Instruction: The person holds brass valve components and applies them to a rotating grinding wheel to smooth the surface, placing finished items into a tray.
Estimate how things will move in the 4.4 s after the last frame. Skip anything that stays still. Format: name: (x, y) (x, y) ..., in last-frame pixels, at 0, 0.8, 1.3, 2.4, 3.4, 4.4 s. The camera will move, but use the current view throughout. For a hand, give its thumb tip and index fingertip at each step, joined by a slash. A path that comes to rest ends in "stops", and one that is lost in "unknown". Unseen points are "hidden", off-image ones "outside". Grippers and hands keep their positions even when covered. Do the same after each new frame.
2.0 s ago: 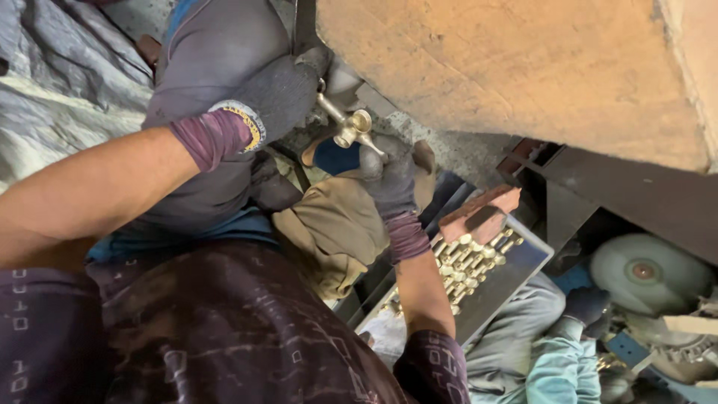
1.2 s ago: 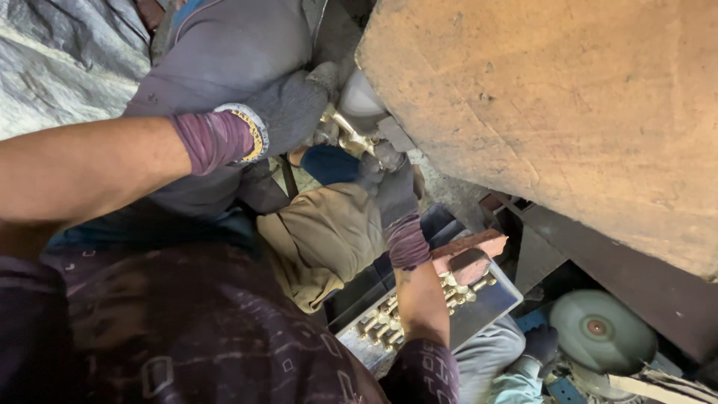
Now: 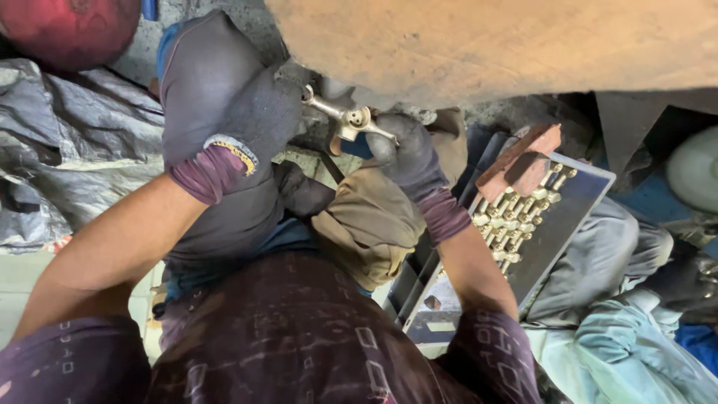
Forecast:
brass cross-shaped valve body: (353, 120) (367, 143) (376, 159) (359, 123) (364, 152) (365, 124)
left hand: (286, 109)/(286, 100) (284, 105)/(284, 98) (314, 122)/(307, 101) (306, 88)/(306, 96) (314, 109)/(312, 79) (315, 80)/(311, 84)
right hand: (371, 134)/(377, 123) (391, 115)/(384, 124) (394, 182)/(403, 169) (385, 124)/(386, 117) (387, 143)/(392, 136) (388, 136)/(395, 122)

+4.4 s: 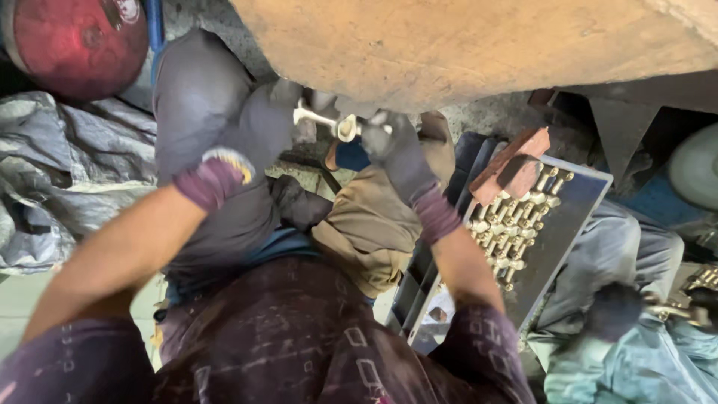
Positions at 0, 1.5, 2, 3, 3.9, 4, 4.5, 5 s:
brass cross-shaped valve body: (346, 127) (353, 170) (339, 130) (344, 134) stops
left hand: (292, 85)/(290, 90) (309, 136)/(302, 116) (282, 126)/(279, 122) (288, 110)/(292, 109) (290, 108)/(291, 82) (291, 104)/(289, 83) (276, 122)/(277, 118) (292, 106)/(292, 98)
right hand: (370, 138)/(376, 124) (368, 188)/(374, 173) (362, 139)/(368, 120) (371, 138)/(373, 131) (363, 157)/(371, 145) (360, 152)/(368, 139) (374, 129)/(365, 127) (359, 154)/(370, 142)

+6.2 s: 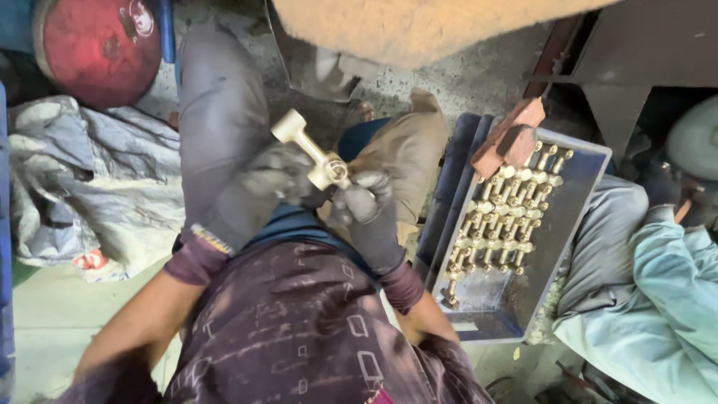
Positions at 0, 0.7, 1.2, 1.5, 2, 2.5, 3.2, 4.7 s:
brass cross-shaped valve body: (329, 172) (278, 170) (285, 117) (276, 109) (272, 125) (260, 201) (293, 226) (336, 130)
small reddish polishing compound block: (517, 145) (488, 137) (316, 131) (296, 116) (508, 141) (467, 140) stops
left hand: (310, 168)/(320, 168) (289, 194)/(293, 152) (279, 140)/(289, 102) (281, 132)/(284, 85) (282, 147)/(283, 120) (266, 254)/(273, 224) (300, 214)/(309, 192) (277, 150)/(285, 137)
right hand: (348, 194)/(357, 185) (475, 147)/(501, 156) (309, 149)/(312, 133) (275, 120)/(283, 111) (493, 137)/(494, 145) (277, 270)/(296, 212) (278, 271)/(305, 212) (321, 144)/(332, 101)

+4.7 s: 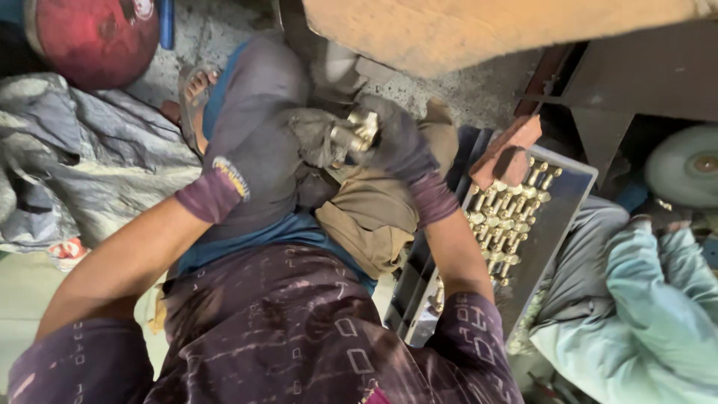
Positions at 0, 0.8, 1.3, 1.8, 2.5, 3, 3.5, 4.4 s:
brass cross-shaped valve body: (359, 130) (320, 125) (290, 136) (279, 144) (275, 144) (268, 102) (325, 106) (265, 137)
left hand: (298, 143)/(306, 133) (279, 125)/(292, 111) (283, 101)/(290, 105) (269, 115)/(284, 104) (271, 112)/(286, 101) (269, 76)/(275, 89) (270, 98)/(283, 86) (263, 104)/(277, 99)
right hand: (343, 141)/(362, 101) (302, 136)/(336, 121) (272, 140)/(285, 144) (264, 144)/(278, 141) (263, 135)/(252, 132) (265, 79)/(263, 92) (319, 125)/(333, 93) (257, 122)/(255, 136)

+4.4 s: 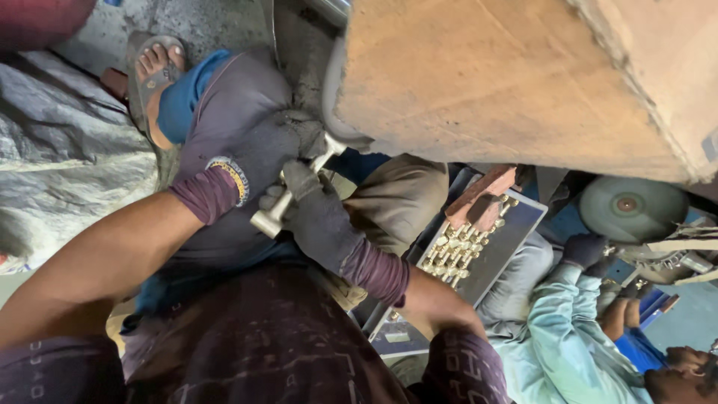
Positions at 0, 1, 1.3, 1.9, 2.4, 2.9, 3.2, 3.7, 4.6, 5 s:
brass cross-shaped valve body: (298, 183) (423, 295) (422, 286) (382, 193) (344, 135) (316, 158) (302, 164) (293, 148) (335, 150) (311, 171)
left hand: (302, 150)/(317, 145) (440, 325)/(453, 307) (435, 322)/(450, 288) (343, 189)/(355, 178) (299, 130)/(310, 119) (300, 122)/(309, 116) (300, 127)/(312, 119) (286, 119)/(304, 114) (302, 126)/(315, 116) (305, 132)/(318, 124)
right hand: (294, 168)/(283, 174) (380, 283)/(423, 256) (383, 268)/(417, 243) (363, 197)/(393, 165) (334, 142)/(361, 116) (293, 164)/(320, 146) (293, 163)/(287, 158) (266, 185)/(266, 163) (314, 159)/(347, 139) (289, 177)/(303, 163)

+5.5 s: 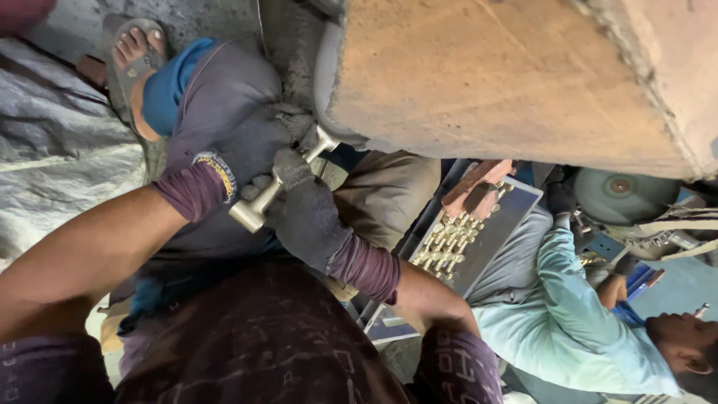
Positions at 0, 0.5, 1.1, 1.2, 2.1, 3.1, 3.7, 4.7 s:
brass cross-shaped valve body: (288, 175) (346, 244) (380, 287) (378, 282) (347, 145) (366, 209) (310, 212) hidden
left hand: (297, 147)/(310, 141) (342, 186)/(354, 168) (388, 284)/(397, 288) (375, 276)/(383, 280) (321, 136)/(332, 123) (286, 119)/(288, 119) (242, 233)/(232, 220) outside
right hand: (268, 206)/(271, 175) (323, 249)/(325, 214) (322, 231)/(375, 248) (331, 227)/(378, 246) (322, 158)/(340, 120) (373, 197)/(345, 204) (318, 173)/(301, 171) (374, 179)/(379, 169)

